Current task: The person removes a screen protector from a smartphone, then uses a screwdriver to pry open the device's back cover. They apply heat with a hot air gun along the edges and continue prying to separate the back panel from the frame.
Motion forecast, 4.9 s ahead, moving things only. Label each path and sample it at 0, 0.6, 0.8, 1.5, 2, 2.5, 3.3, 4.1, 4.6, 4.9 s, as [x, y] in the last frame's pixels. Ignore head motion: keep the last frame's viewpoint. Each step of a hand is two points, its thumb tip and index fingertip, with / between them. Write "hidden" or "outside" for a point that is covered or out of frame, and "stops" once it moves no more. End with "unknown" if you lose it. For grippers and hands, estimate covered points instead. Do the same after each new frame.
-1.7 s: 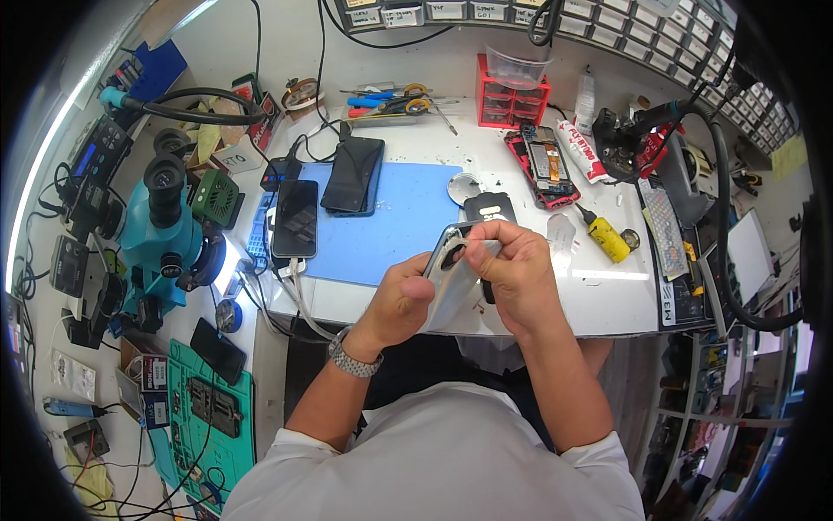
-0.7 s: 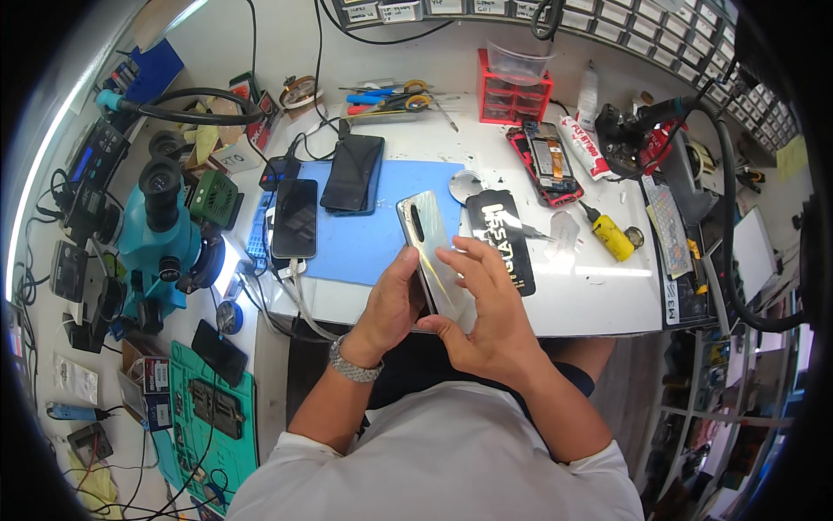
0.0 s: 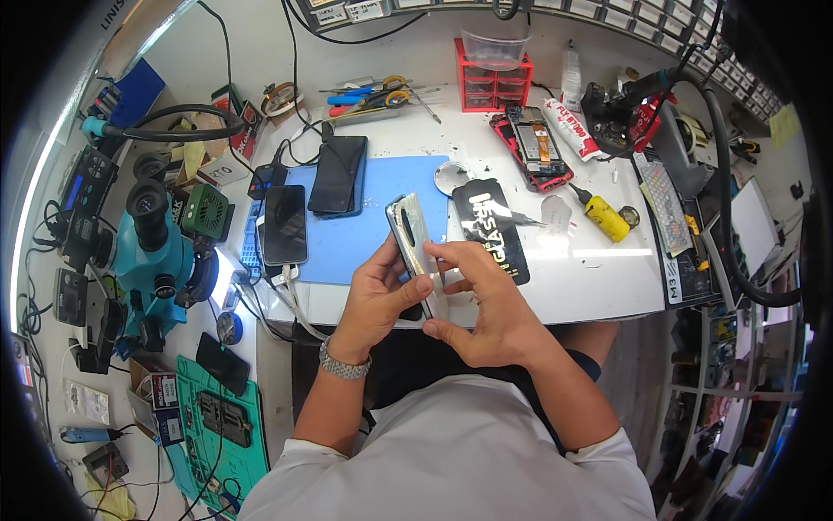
smartphone body: [411, 258] [413, 269] [411, 270] [414, 265] [409, 227] [406, 230] stops
pearl white phone back cover: [420, 255] [423, 258] [423, 256] [414, 270] [407, 232] [405, 233] stops
thin metal pry tool: hidden hidden hidden hidden hidden [405, 89] [436, 98] [501, 212] [490, 204] [486, 185]
left hand: [427, 281]/[413, 223] [427, 285]/[418, 229] [424, 284]/[414, 229] [348, 228]/[366, 220] [429, 251]/[422, 223] [470, 275]/[424, 223] [475, 263]/[427, 224] [459, 251]/[418, 222] stops
right hand: [431, 326]/[427, 247] [449, 320]/[431, 255] [444, 321]/[430, 257] [462, 242]/[452, 228] [460, 248]/[459, 231] [427, 102]/[423, 87] [476, 123]/[475, 114] [449, 230]/[453, 216] [446, 231]/[443, 216] [445, 222]/[447, 211]

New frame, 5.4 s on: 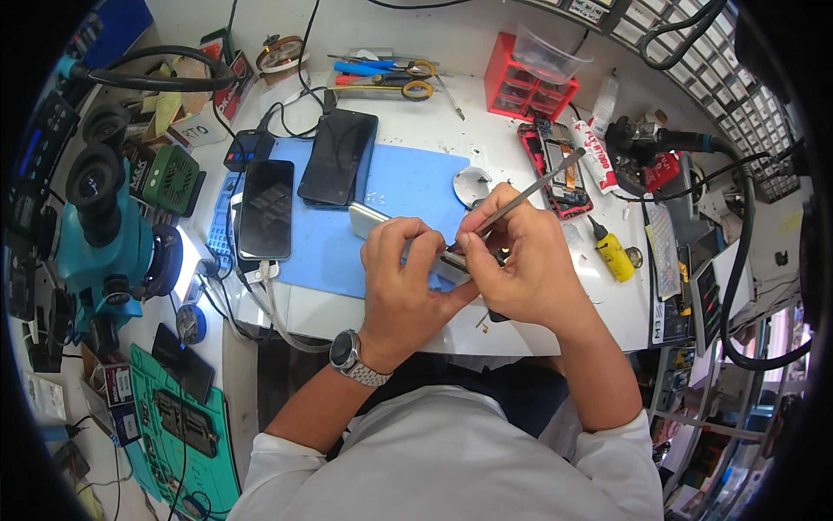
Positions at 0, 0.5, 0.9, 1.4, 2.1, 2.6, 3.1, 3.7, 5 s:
thin metal pry tool: [518, 199] [518, 193] [509, 286] [499, 194] [529, 253] [531, 275] [528, 239] [499, 192] [536, 262]
right hand: [469, 241]/[475, 229] [467, 236]/[472, 226] [460, 266]/[458, 262] [455, 237]/[462, 230] [466, 258]/[471, 247] [471, 269]/[474, 258] [467, 259]/[472, 248] [460, 251]/[466, 239] [473, 262]/[477, 256]

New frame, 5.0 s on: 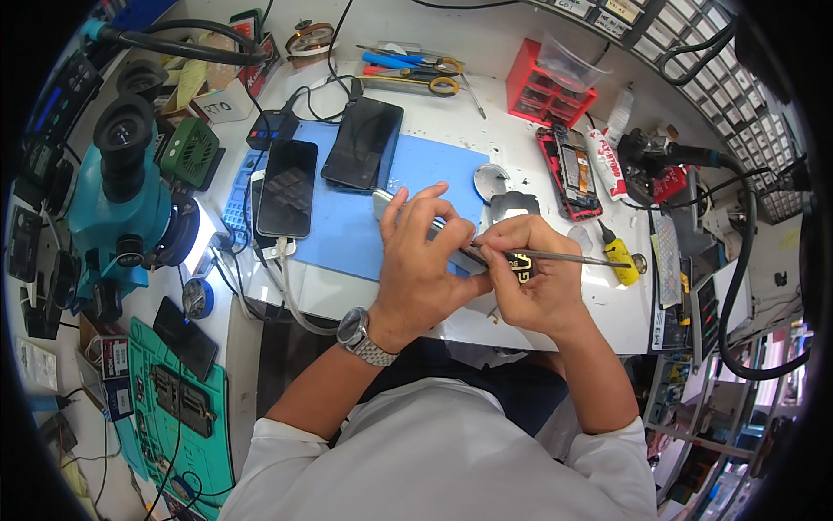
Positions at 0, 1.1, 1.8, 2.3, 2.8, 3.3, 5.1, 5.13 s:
thin metal pry tool: [551, 255] [538, 207] [521, 198] [530, 187] [584, 261] [566, 286] [579, 267] [581, 266]
right hand: [490, 252]/[495, 245] [484, 243]/[492, 238] [480, 237]/[488, 237] [477, 240]/[485, 233] [519, 247]/[530, 246] [499, 265]/[515, 266] [509, 255]/[519, 248] [513, 254]/[524, 247]

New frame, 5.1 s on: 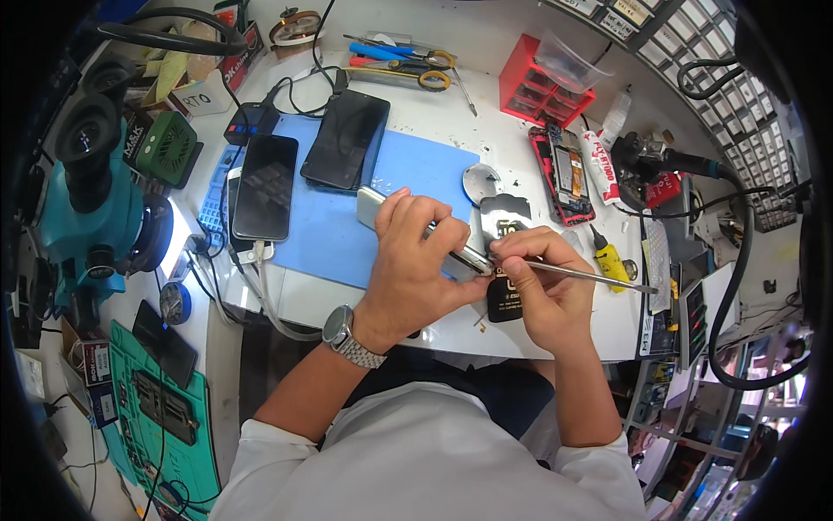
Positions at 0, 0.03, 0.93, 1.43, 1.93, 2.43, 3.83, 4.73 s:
thin metal pry tool: [573, 274] [575, 272] [514, 336] [532, 288] [524, 298] [549, 224] [547, 230] [560, 243]
right hand: [499, 258]/[509, 251] [504, 257]/[515, 250] [474, 269]/[484, 279] [480, 256]/[489, 260] [481, 253]/[484, 261] [471, 243]/[489, 244] [469, 240]/[490, 241] [482, 247]/[497, 247]

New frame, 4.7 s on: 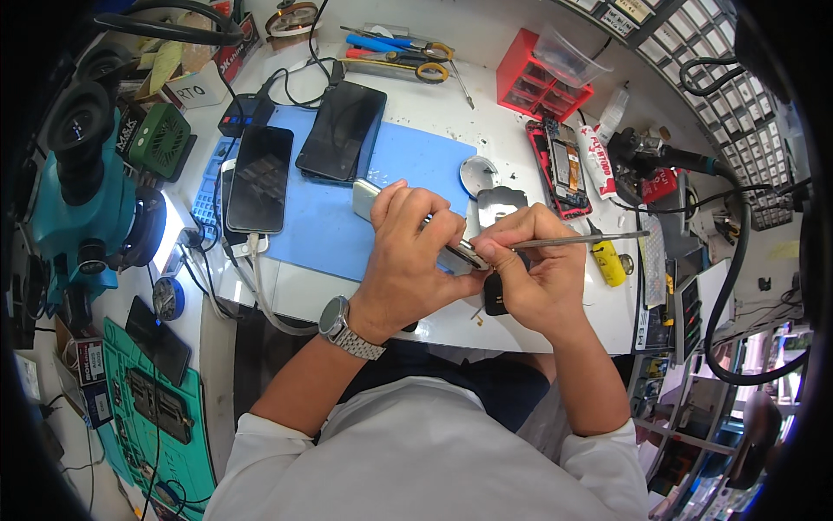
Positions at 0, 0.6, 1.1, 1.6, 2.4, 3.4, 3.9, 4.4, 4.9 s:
thin metal pry tool: [560, 241] [514, 317] [545, 255] [537, 212] [523, 214] [533, 213] [506, 186] [510, 185] [541, 174]
left hand: [477, 273]/[459, 238] [477, 266]/[458, 236] [476, 267]/[457, 237] [474, 269]/[459, 237] [475, 272]/[449, 245] [459, 273]/[443, 228] [458, 280]/[440, 234] [455, 275]/[442, 232] [445, 259]/[443, 222]
right hand: [481, 244]/[496, 245] [478, 254]/[487, 262] [469, 245]/[490, 251] [461, 245]/[483, 247] [470, 229]/[484, 234] [480, 227]/[488, 228] [461, 217]/[474, 221] [453, 219]/[467, 224] [507, 225]/[506, 202]

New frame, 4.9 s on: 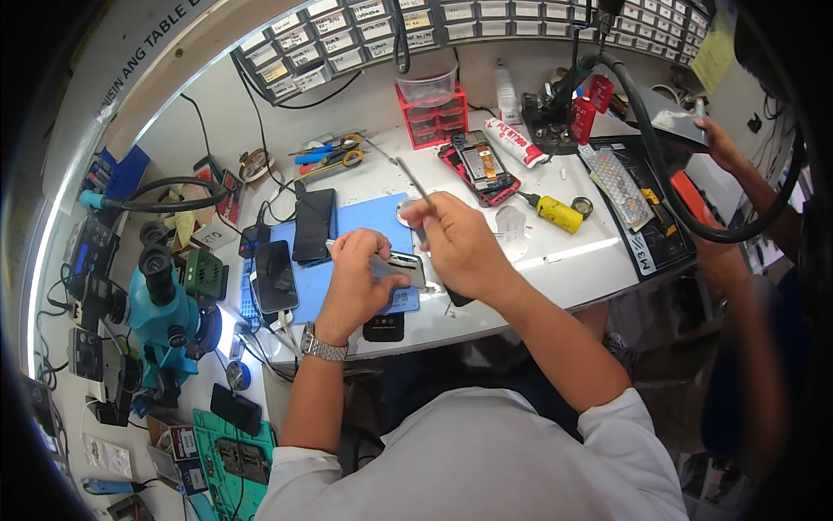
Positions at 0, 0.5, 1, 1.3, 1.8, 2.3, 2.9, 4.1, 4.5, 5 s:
smartphone body: [379, 262] [363, 262] [366, 279] [384, 268] [379, 269] [384, 271] [392, 270] [378, 261] [373, 257] [324, 257]
pearl white phone back cover: [381, 267] [365, 267] [367, 282] [384, 268] [380, 269] [385, 270] [399, 275] [412, 290] [419, 290] [467, 254]
thin metal pry tool: [419, 189] [377, 299] [395, 298] [438, 264] [426, 309] [437, 301] [482, 297] [489, 354] [501, 355] [546, 344]
left hand: [409, 281]/[387, 256] [385, 277]/[376, 251] [380, 282]/[383, 251] [332, 258]/[392, 233] [331, 265]/[392, 234] [335, 265]/[398, 236] [344, 266]/[401, 244] [357, 267]/[370, 243] [359, 268]/[359, 241] [277, 254]/[333, 227]
right hand: [415, 235]/[407, 221] [396, 276]/[400, 265] [392, 267]/[387, 247] [422, 263]/[421, 230] [412, 292]/[420, 269] [421, 286]/[425, 274] [421, 281]/[419, 277] [430, 305]/[435, 305] [440, 304]/[445, 303] [495, 279]/[500, 274]

